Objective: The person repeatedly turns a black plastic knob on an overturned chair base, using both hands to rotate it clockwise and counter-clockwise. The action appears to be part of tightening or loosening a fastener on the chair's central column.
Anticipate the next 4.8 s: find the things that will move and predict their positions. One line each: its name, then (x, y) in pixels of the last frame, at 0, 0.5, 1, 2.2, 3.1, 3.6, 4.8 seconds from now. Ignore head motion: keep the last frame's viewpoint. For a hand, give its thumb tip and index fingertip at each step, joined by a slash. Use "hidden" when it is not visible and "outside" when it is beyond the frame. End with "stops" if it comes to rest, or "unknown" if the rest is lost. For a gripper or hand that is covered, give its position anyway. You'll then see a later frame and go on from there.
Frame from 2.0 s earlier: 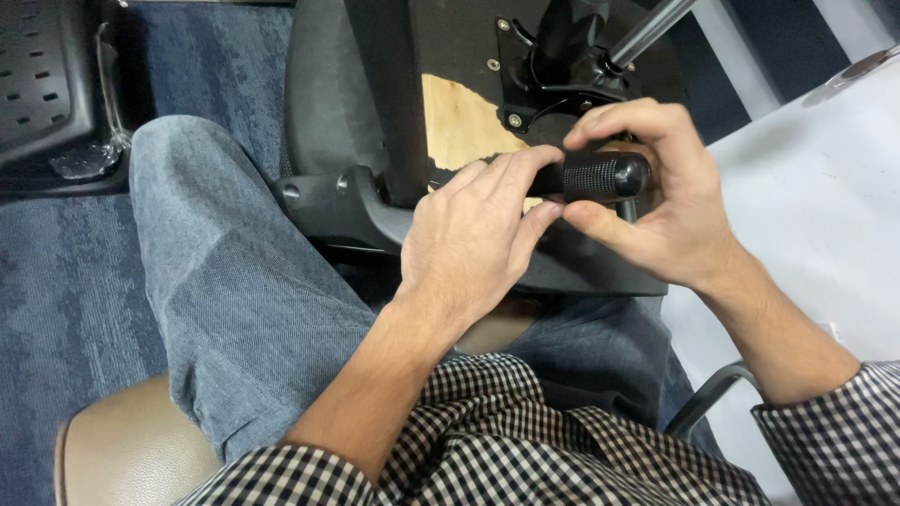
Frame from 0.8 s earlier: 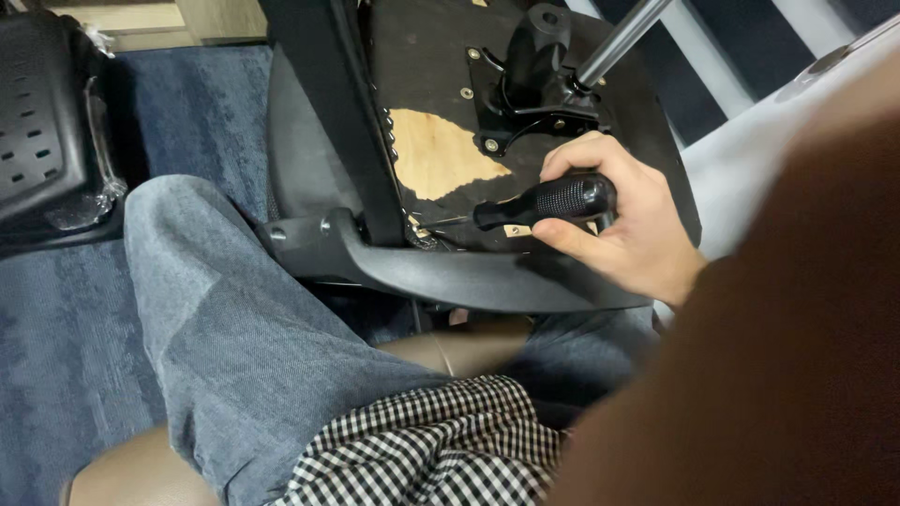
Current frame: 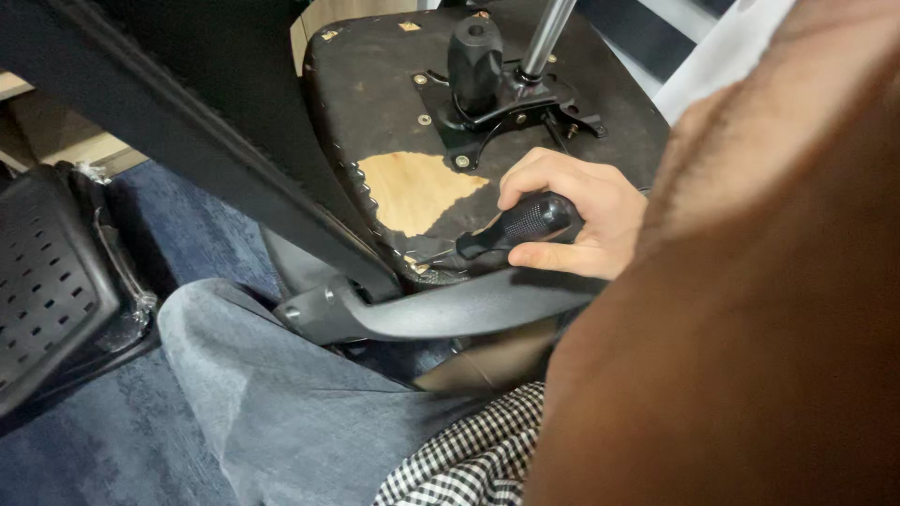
black-handled screwdriver: (506, 231) (504, 233) (503, 233) (502, 232) (516, 227) (522, 235) (489, 226)
left hand: (617, 172)/(585, 181) (598, 176)/(565, 204) (589, 181)/(559, 230) (601, 187)/(576, 225) (892, 249)/outside outside/(888, 233) (482, 243)/(474, 196)
right hand: (515, 262)/(512, 202) (512, 263)/(505, 206) (509, 259)/(511, 201) (516, 261)/(507, 204) (521, 259)/(513, 202) (527, 268)/(516, 213) (513, 250)/(494, 204)

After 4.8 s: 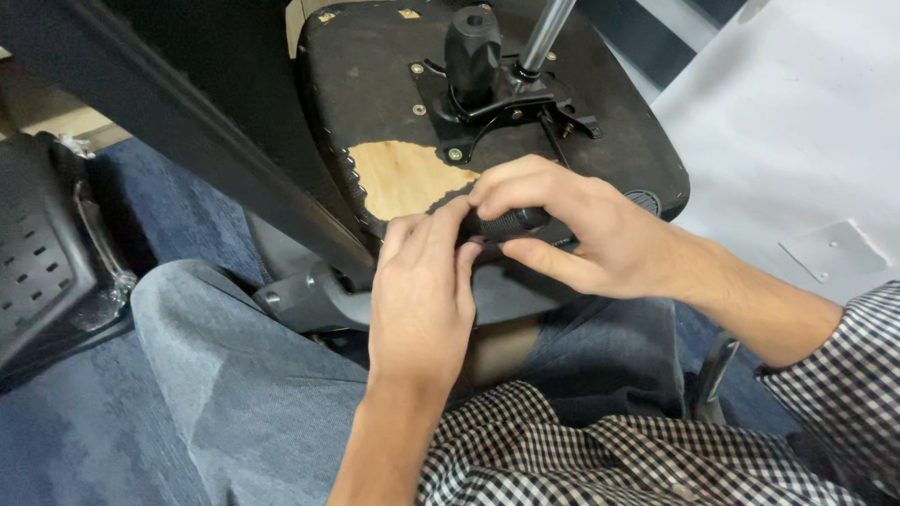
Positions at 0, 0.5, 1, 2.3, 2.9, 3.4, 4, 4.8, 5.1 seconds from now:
black-handled screwdriver: (484, 226) (478, 225) (486, 221) (483, 237) (481, 237) (473, 235) (469, 232) (478, 245) (476, 247)
left hand: (476, 243)/(470, 194) (471, 249)/(459, 194) (485, 263)/(464, 213) (479, 261)/(464, 224) (469, 254)/(463, 216) (467, 253)/(455, 213) (469, 263)/(447, 211) (479, 267)/(463, 220) (476, 266)/(464, 217)
right hand: (508, 253)/(490, 205) (503, 253)/(486, 192) (501, 256)/(498, 185) (499, 270)/(497, 195) (500, 278)/(488, 208) (510, 270)/(485, 220) (490, 259)/(479, 203) (509, 278)/(480, 222) (496, 300)/(481, 223)

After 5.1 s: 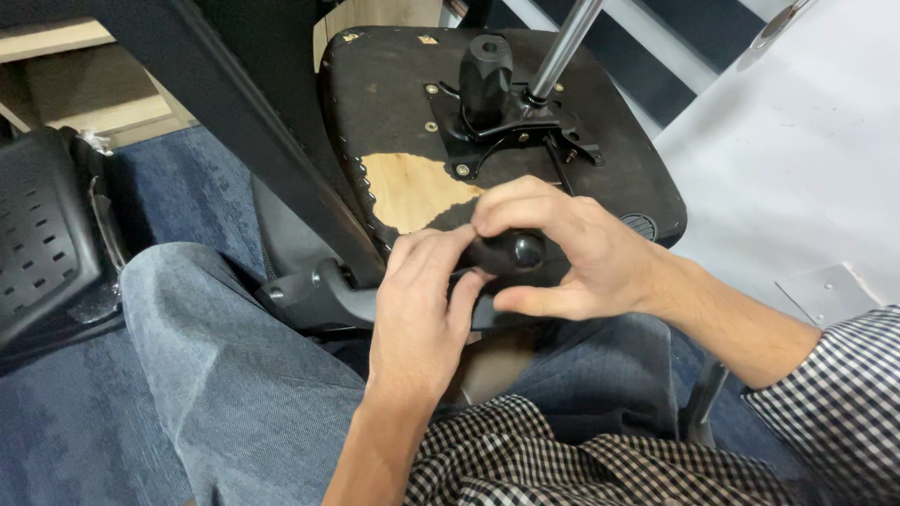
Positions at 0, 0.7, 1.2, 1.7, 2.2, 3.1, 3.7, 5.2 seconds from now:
black-handled screwdriver: (485, 253) (480, 242) (483, 240) (485, 236) (491, 234) (481, 235) (481, 224) (487, 236)
left hand: (483, 272)/(475, 224) (490, 277)/(461, 221) (487, 273)/(463, 228) (488, 274)/(468, 226) (480, 262)/(469, 218) (476, 261)/(463, 209) (482, 252)/(463, 212) (483, 262)/(473, 219)
right hand: (501, 305)/(493, 229) (501, 276)/(501, 212) (494, 276)/(495, 211) (500, 271)/(507, 206) (504, 262)/(509, 201) (502, 264)/(488, 204) (500, 250)/(509, 176) (495, 266)/(505, 195)

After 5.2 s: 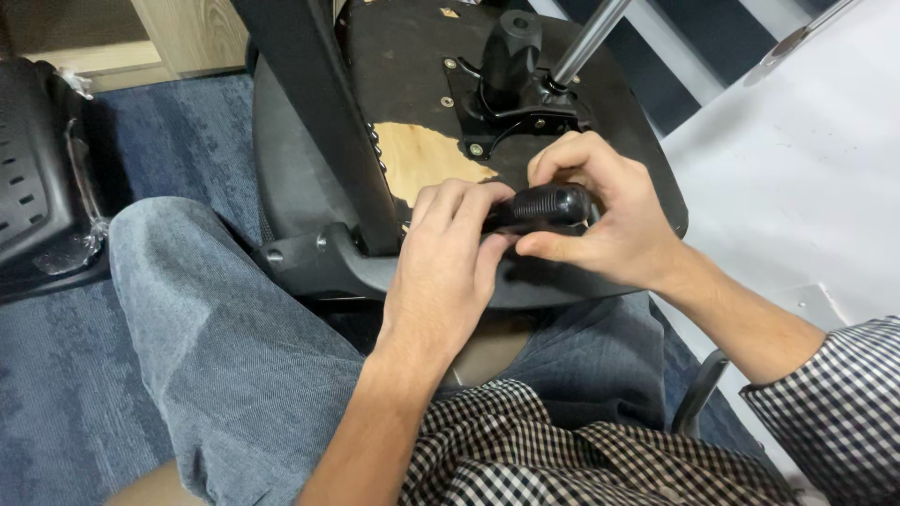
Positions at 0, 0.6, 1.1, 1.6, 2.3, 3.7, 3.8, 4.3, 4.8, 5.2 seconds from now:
left hand: (507, 237)/(503, 192) (500, 226)/(494, 183) (501, 225)/(502, 169) (502, 236)/(497, 186) (503, 240)/(502, 186) (503, 238)/(503, 179) (501, 232)/(502, 171) (508, 230)/(502, 174) (517, 245)/(501, 192) (508, 232)/(506, 176)
right hand: (515, 244)/(535, 173) (540, 233)/(540, 169) (542, 227)/(537, 170) (531, 227)/(536, 166) (530, 245)/(529, 183) (528, 242)/(535, 174) (541, 233)/(541, 173) (538, 228)/(544, 160) (531, 243)/(537, 177) (529, 232)/(530, 169)

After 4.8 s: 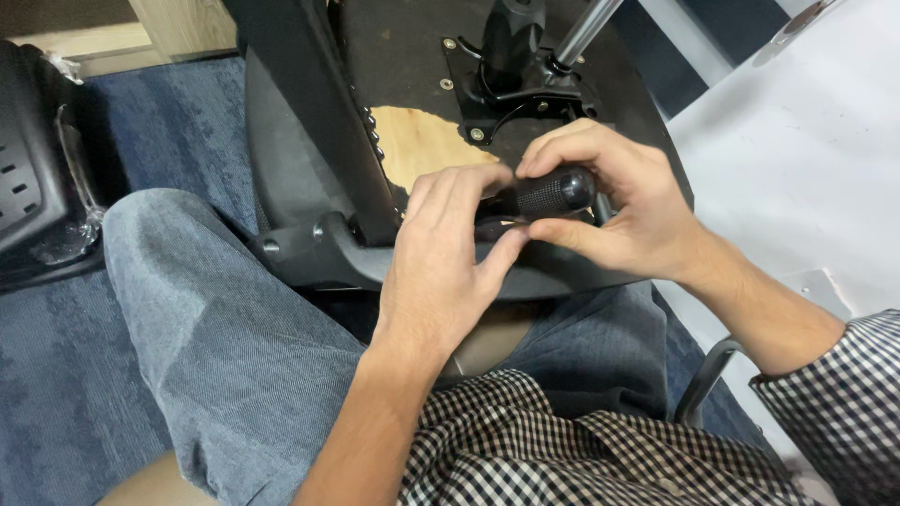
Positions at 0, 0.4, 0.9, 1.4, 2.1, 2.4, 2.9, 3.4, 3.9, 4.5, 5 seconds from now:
left hand: (518, 237)/(501, 182) (508, 223)/(506, 164) (512, 229)/(508, 169) (511, 229)/(506, 184) (507, 217)/(500, 161) (508, 218)/(506, 167) (506, 215)/(505, 167) (501, 217)/(500, 152) (515, 231)/(505, 180) (508, 227)/(513, 173) (505, 220)/(504, 166)
right hand: (532, 235)/(539, 166) (530, 223)/(531, 157) (532, 220)/(535, 150) (535, 236)/(548, 159) (539, 214)/(540, 149) (541, 229)/(544, 157) (549, 218)/(550, 155) (540, 217)/(545, 152) (535, 223)/(543, 153) (537, 239)/(544, 169) (550, 223)/(551, 163)

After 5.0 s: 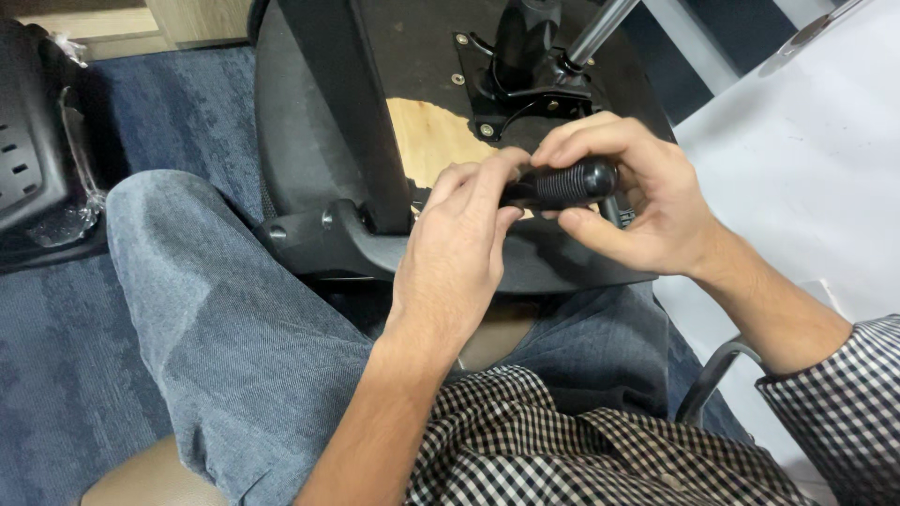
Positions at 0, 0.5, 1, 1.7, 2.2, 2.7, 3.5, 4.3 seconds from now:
left hand: (518, 215)/(519, 161) (522, 219)/(522, 168) (526, 222)/(513, 158) (515, 223)/(518, 176) (512, 227)/(508, 188) (523, 217)/(517, 168) (519, 217)/(518, 164) (519, 226)/(518, 179)
right hand: (564, 219)/(568, 160) (568, 215)/(562, 162) (554, 209)/(560, 147) (569, 228)/(567, 159) (550, 238)/(549, 166) (565, 222)/(562, 158) (555, 229)/(565, 156) (548, 226)/(553, 156)

